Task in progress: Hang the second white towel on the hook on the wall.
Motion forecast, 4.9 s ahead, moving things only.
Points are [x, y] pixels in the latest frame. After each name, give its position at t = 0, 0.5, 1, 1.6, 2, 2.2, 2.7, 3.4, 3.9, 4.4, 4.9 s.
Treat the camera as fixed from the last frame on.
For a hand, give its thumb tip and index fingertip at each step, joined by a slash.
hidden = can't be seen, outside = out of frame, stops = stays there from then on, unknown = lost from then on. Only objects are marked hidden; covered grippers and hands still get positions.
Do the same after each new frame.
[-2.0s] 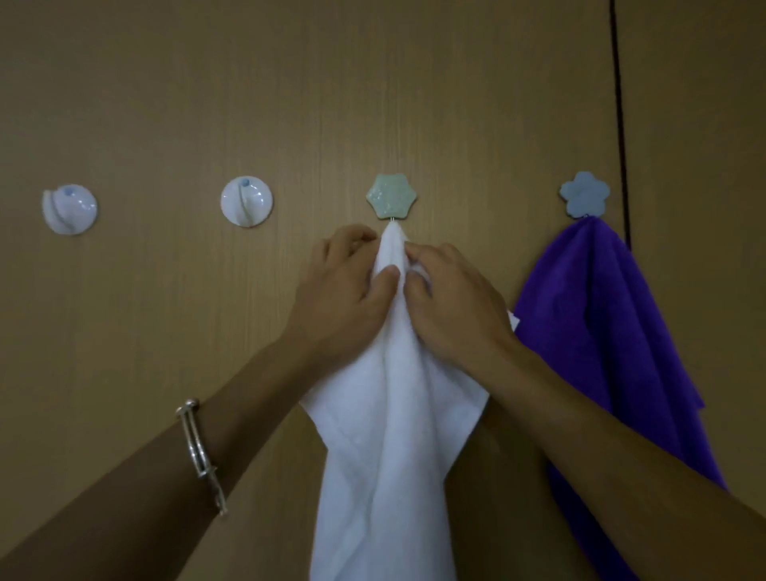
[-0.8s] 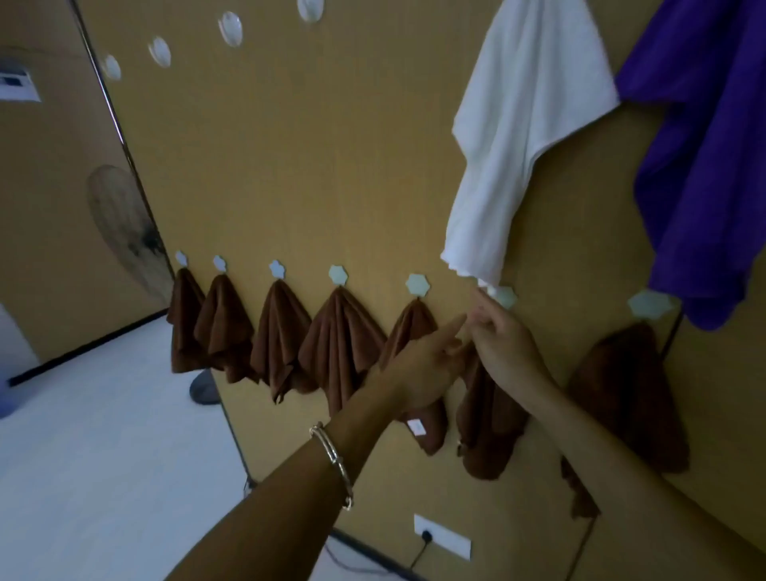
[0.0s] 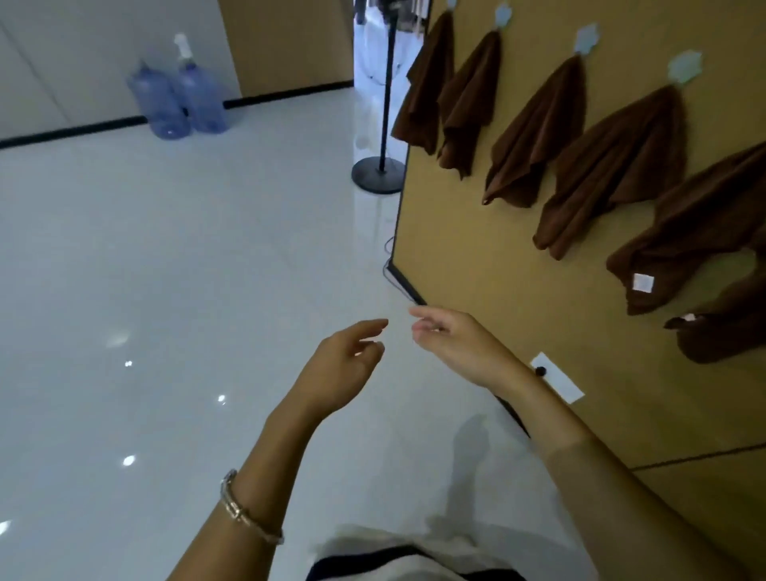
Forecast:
left hand: [379, 341]/[389, 317] [146, 431]/[148, 395] [31, 469]/[31, 439] outside outside outside outside unknown
right hand: [413, 329]/[404, 307] [214, 385]/[207, 361] [98, 410]/[89, 389] outside outside outside outside unknown

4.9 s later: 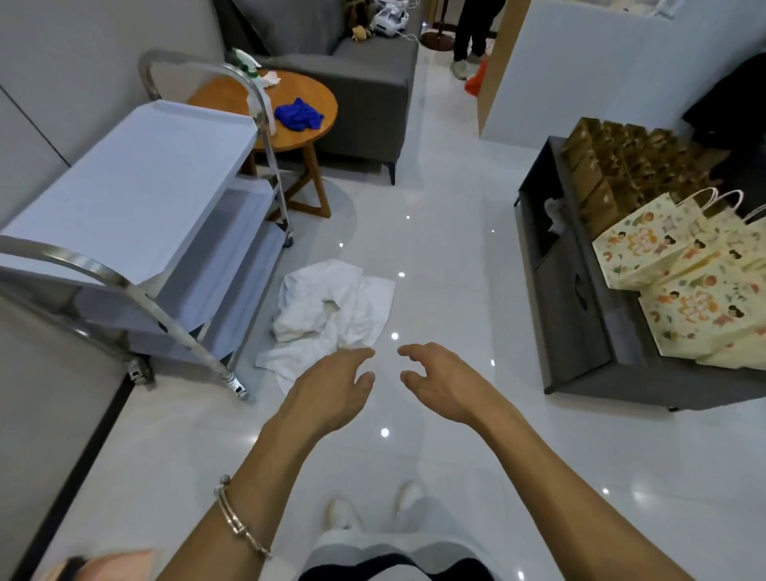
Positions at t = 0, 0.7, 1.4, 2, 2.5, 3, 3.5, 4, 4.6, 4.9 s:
white towel: [297, 357] [297, 357] [297, 357] [297, 357] [297, 357] [308, 353] [319, 311] [307, 205] [283, 52] [287, 57]
left hand: [373, 365]/[372, 338] [357, 235]/[352, 229] [314, 273]/[312, 268] [304, 312]/[305, 307] [308, 350]/[305, 339] [317, 355]/[314, 356] [313, 294]/[310, 298] [282, 159]/[291, 165] outside outside
right hand: [403, 368]/[398, 342] [374, 242]/[367, 237] [332, 273]/[325, 272] [324, 318]/[321, 309] [324, 351]/[323, 341] [330, 350]/[329, 339] [324, 301]/[317, 288] [322, 190]/[321, 190] outside outside

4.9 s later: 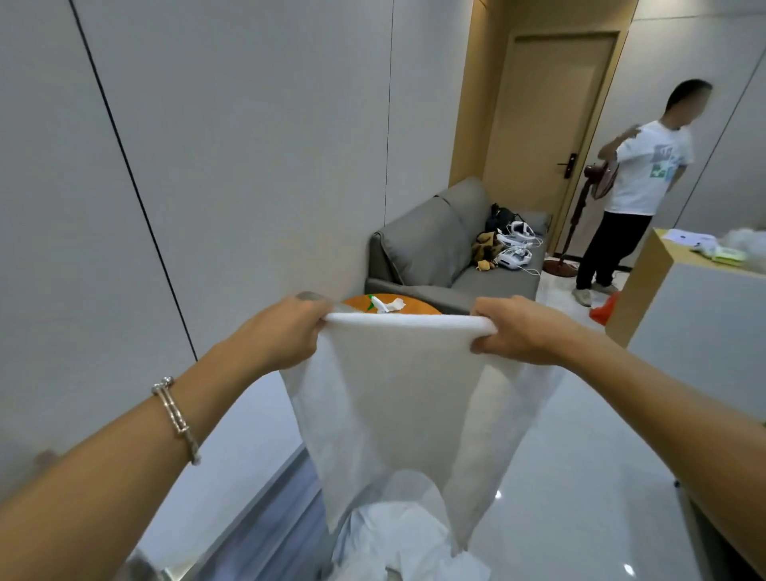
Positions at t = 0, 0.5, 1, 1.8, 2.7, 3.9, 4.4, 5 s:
white towel: [405, 401] [392, 426] [401, 371] [437, 396] outside hidden hidden hidden
left hand: [320, 315]/[328, 319] [311, 308]/[305, 307] [316, 261]/[323, 269] [421, 288]/[387, 287] [341, 459]/[307, 531] unknown
right hand: [469, 344]/[471, 329] [490, 349]/[497, 352] [523, 313]/[512, 324] [499, 289]/[530, 297] [438, 399]/[439, 423] unknown

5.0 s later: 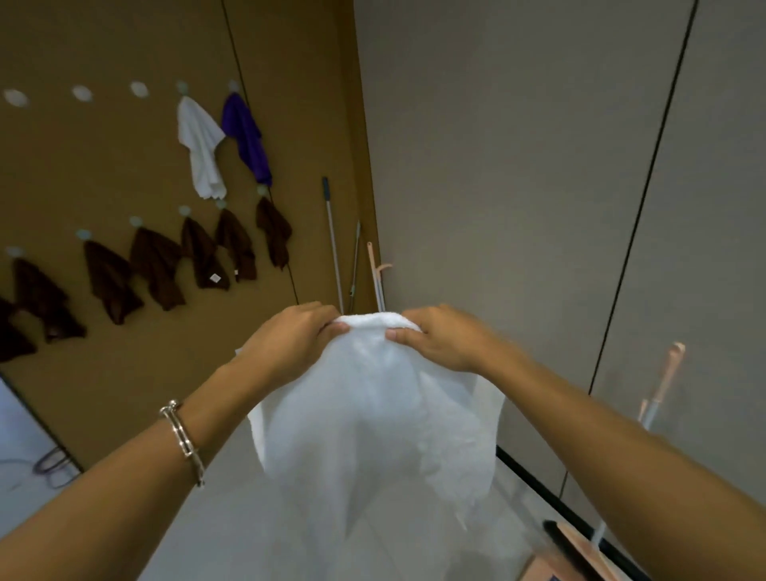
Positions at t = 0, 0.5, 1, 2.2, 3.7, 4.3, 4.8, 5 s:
white towel: [371, 413] [285, 366] [229, 318] [183, 261] [152, 176] [149, 162] [153, 140] [152, 132]
left hand: [345, 318]/[338, 335] [258, 289]/[262, 297] [205, 273]/[204, 279] [156, 223]/[152, 229] [132, 137]/[131, 139] [140, 124]/[135, 132] [136, 88]/[133, 93] [133, 76]/[129, 78]
right hand: [384, 327]/[391, 332] [294, 294]/[313, 298] [237, 272]/[242, 266] [182, 222]/[194, 228] [148, 140]/[152, 144] [143, 123]/[148, 127] [143, 88]/[144, 88] [141, 78]/[142, 77]

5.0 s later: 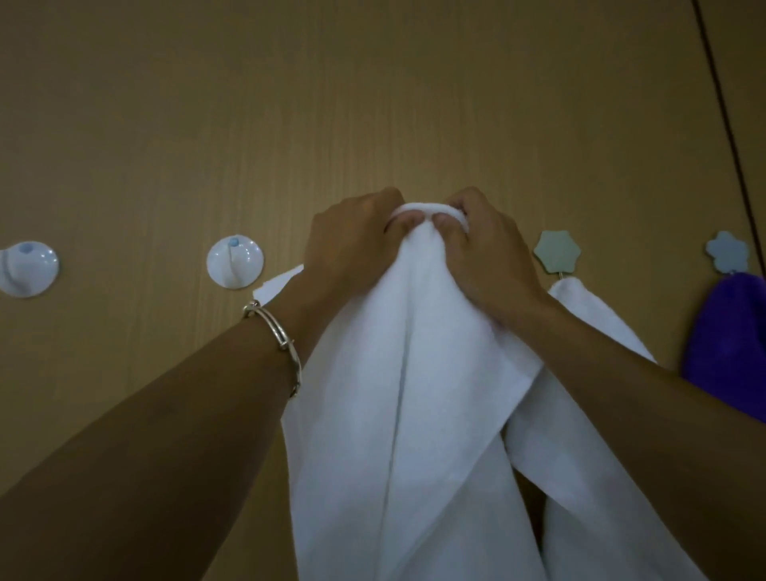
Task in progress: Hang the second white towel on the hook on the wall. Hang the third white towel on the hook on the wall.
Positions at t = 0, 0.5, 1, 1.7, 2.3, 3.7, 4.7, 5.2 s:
white towel: [407, 401] [411, 397] [433, 421] [428, 470] [413, 478] hidden hidden hidden
left hand: [416, 203]/[397, 215] [416, 207]/[415, 196] [398, 250]/[410, 249] [414, 308]/[417, 270] [407, 427]/[381, 346] unknown
right hand: [441, 209]/[441, 212] [441, 221]/[431, 215] [437, 256]/[420, 260] [427, 281]/[422, 264] [427, 391]/[450, 342] unknown

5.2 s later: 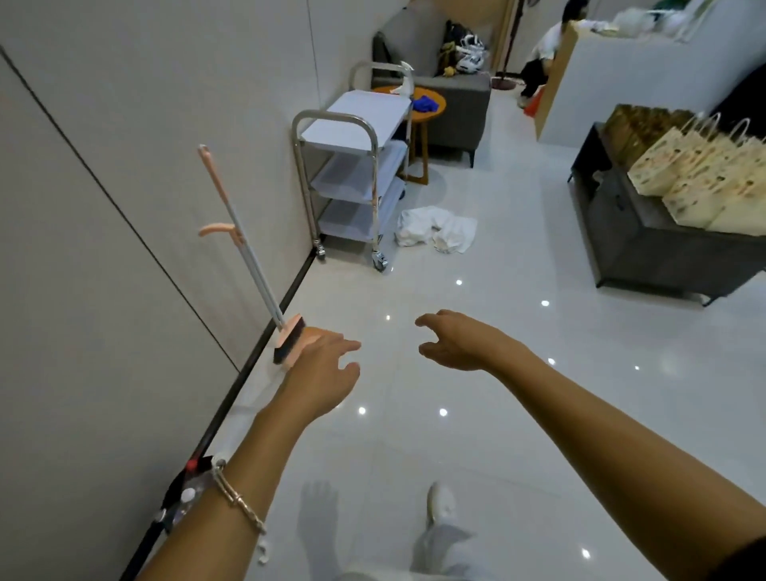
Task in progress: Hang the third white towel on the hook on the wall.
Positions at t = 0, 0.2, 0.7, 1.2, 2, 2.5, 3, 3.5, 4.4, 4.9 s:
left hand: [354, 360]/[359, 339] [386, 327]/[391, 312] [471, 251]/[471, 243] [483, 216]/[483, 212] [458, 141]/[462, 141] [471, 113]/[471, 114] [497, 93]/[499, 94] [488, 93]/[491, 94] [444, 146]/[444, 150] [442, 191]/[441, 195]
right hand: [419, 342]/[414, 316] [446, 311]/[439, 290] [510, 253]/[501, 241] [527, 220]/[520, 212] [498, 146]/[497, 144] [498, 118]/[495, 117] [523, 102]/[520, 100] [517, 97]/[516, 97] [451, 148]/[448, 152] [446, 193]/[443, 198]

